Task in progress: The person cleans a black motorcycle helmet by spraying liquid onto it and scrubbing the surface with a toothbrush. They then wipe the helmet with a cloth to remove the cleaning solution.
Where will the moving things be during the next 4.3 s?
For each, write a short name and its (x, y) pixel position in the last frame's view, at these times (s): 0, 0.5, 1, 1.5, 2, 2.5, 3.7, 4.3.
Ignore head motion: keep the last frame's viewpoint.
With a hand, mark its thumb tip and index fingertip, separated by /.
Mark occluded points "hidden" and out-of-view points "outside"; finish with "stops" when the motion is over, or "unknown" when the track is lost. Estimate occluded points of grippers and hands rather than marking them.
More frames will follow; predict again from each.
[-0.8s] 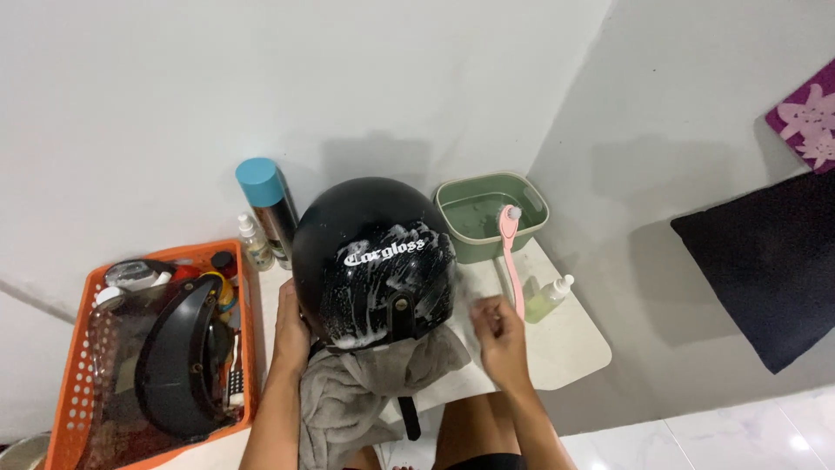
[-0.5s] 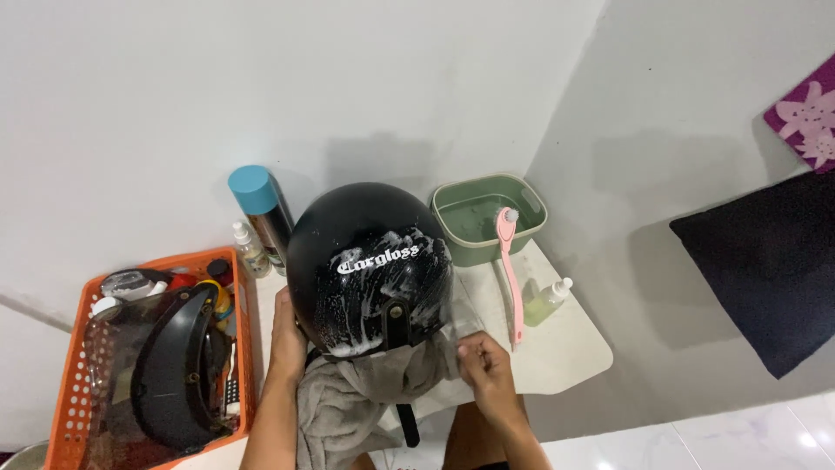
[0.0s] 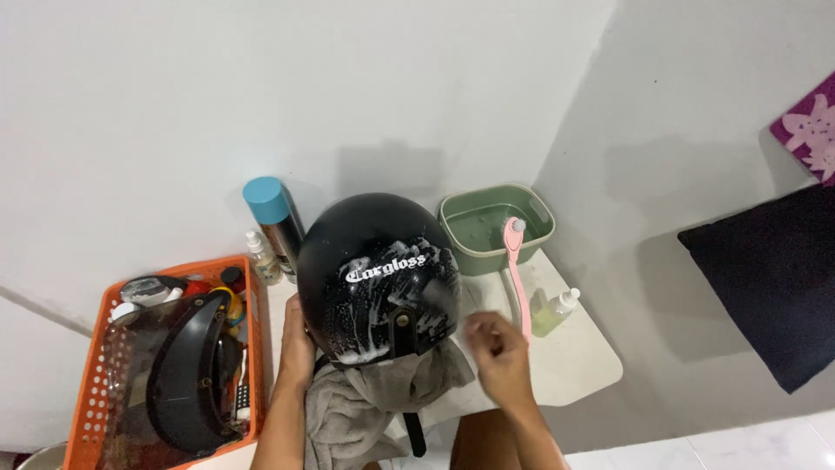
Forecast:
clear toothbrush: (463, 311) (458, 287) (440, 257) (427, 258) (394, 291) (357, 325) (366, 303) (444, 276)
right hand: (472, 331)/(465, 330) (472, 297)/(465, 297) (457, 283)/(454, 279) (443, 276)/(435, 272) (413, 293)/(403, 292) (389, 334)/(383, 335) (403, 315)/(391, 311) (452, 294)/(444, 284)

